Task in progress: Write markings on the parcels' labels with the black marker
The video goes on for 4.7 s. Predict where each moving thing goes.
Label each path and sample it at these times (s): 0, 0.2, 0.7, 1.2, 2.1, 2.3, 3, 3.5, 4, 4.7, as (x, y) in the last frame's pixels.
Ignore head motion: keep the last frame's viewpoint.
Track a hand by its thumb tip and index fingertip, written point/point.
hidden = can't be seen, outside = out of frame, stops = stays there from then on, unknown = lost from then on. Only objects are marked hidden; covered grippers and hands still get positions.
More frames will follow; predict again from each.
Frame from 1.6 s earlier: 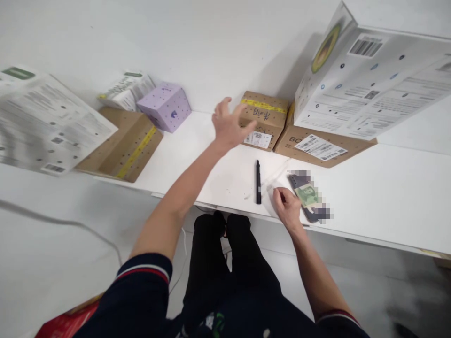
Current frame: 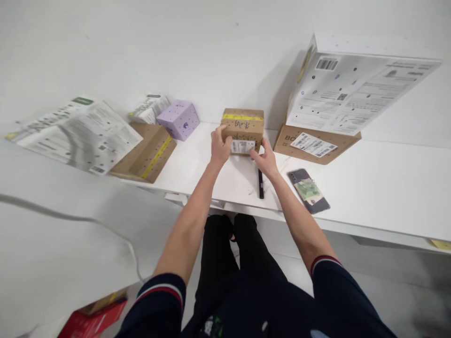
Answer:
small cardboard box with yellow tape: (242, 131) (221, 163) (218, 178) (219, 179) (226, 176) (225, 177) (226, 178) (226, 179) (228, 178) (235, 183)
black marker: (261, 181) (261, 181) (261, 181) (261, 181) (261, 181) (261, 181) (260, 177) (268, 177) (265, 198) (270, 187)
left hand: (229, 137)/(227, 128) (201, 174)/(199, 166) (197, 182)/(201, 172) (197, 186)/(193, 171) (217, 202)/(189, 184) (216, 202)/(209, 182) (216, 202)/(209, 183) (221, 200)/(208, 185) (240, 204)/(237, 185) (234, 210)/(225, 195)

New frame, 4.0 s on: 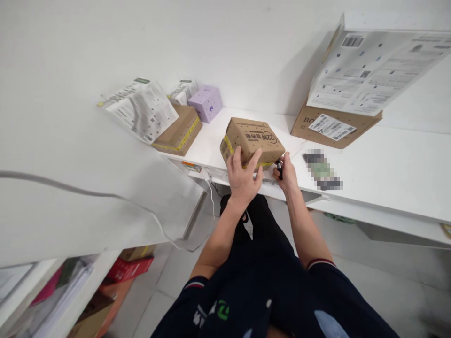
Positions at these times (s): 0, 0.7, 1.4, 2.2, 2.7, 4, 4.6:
black marker: (280, 167) (285, 158) (285, 141) (317, 137) (273, 121) (264, 122) (295, 130)
left hand: (260, 167)/(259, 151) (254, 173)/(247, 162) (240, 156)/(234, 146) (252, 164)/(243, 149) (258, 159)/(251, 151) (256, 156)/(248, 145) (255, 155)/(248, 145)
right hand: (287, 148)/(278, 159) (289, 153)/(287, 161) (282, 148)/(279, 147) (325, 138)/(304, 133) (262, 113)/(257, 115) (249, 124)/(249, 129) (283, 120)/(279, 115)

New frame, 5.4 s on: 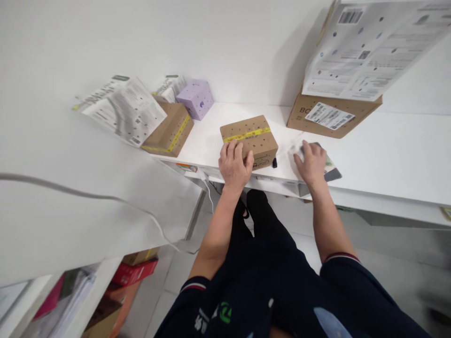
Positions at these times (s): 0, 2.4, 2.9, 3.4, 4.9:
small cardboard box with yellow tape: (249, 142) hidden (260, 139) (234, 136) (213, 96)
smartphone in clear case: (322, 162) (232, 148) (232, 149) (261, 147) (325, 161)
right hand: (295, 156)/(302, 142) (247, 138)/(219, 141) (247, 137)/(219, 143) (276, 135)/(247, 138) (290, 159)/(286, 161)

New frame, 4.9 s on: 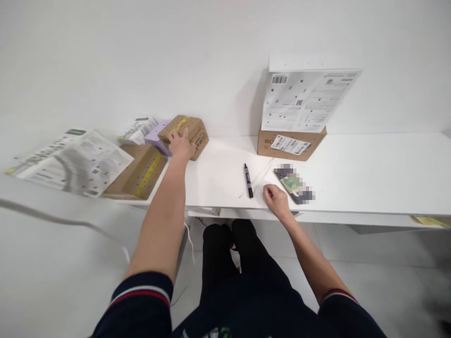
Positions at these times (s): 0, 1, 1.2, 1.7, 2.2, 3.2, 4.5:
small cardboard box with yellow tape: (185, 135) (173, 147) stops
white box with avocado print: (304, 95) (234, 137) (208, 180) (206, 186) (204, 191) (210, 193) (214, 189)
left hand: (195, 143)/(186, 129) (225, 190)/(201, 170) (202, 218)/(182, 203) (170, 209)/(174, 198) (176, 222)/(177, 211) unknown
right hand: (264, 189)/(261, 190) (268, 176)/(279, 153) (239, 208)/(247, 189) (247, 192)/(248, 182) (243, 202)/(245, 191) (249, 205)/(247, 199) (246, 211)/(247, 204)

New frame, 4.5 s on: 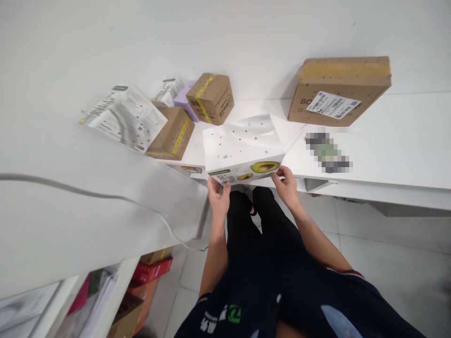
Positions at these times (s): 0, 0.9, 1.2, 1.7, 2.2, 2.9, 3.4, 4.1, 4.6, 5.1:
black marker: hidden hidden hidden (278, 147) (281, 141) (313, 134) (269, 129) (272, 129) (278, 126) (283, 144)
white box with avocado print: (243, 149) (243, 154) (242, 152) (242, 142) (243, 140) (242, 142) (241, 141) (240, 140) (241, 140) (244, 139)
left hand: (227, 182)/(215, 173) (215, 183)/(215, 188) (220, 183)/(218, 188) (233, 182)/(227, 174) (256, 165)/(241, 147) (263, 165)/(246, 149) (263, 161)/(248, 149) stops
right hand: (274, 173)/(274, 168) (273, 171)/(270, 161) (277, 170)/(272, 162) (277, 159)/(276, 155) (280, 151)/(277, 143) (300, 132)/(305, 129) (257, 124)/(259, 124) (257, 126)/(263, 138) (266, 121)/(265, 132) (286, 145)/(279, 137)

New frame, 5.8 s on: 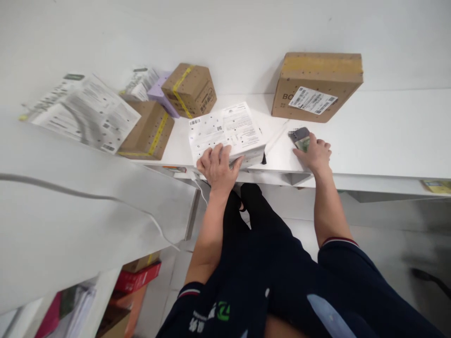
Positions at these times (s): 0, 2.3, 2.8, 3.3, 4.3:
smartphone in clear case: (305, 146) (218, 175) (298, 150) (309, 149) (316, 152)
left hand: (243, 157)/(229, 147) (222, 164)/(215, 152) (244, 158)/(231, 148) (239, 160)/(230, 147) unknown
right hand: (295, 150)/(311, 135) (241, 158)/(215, 162) (304, 146)/(293, 139) (303, 154)/(314, 144) (263, 141)/(263, 132)

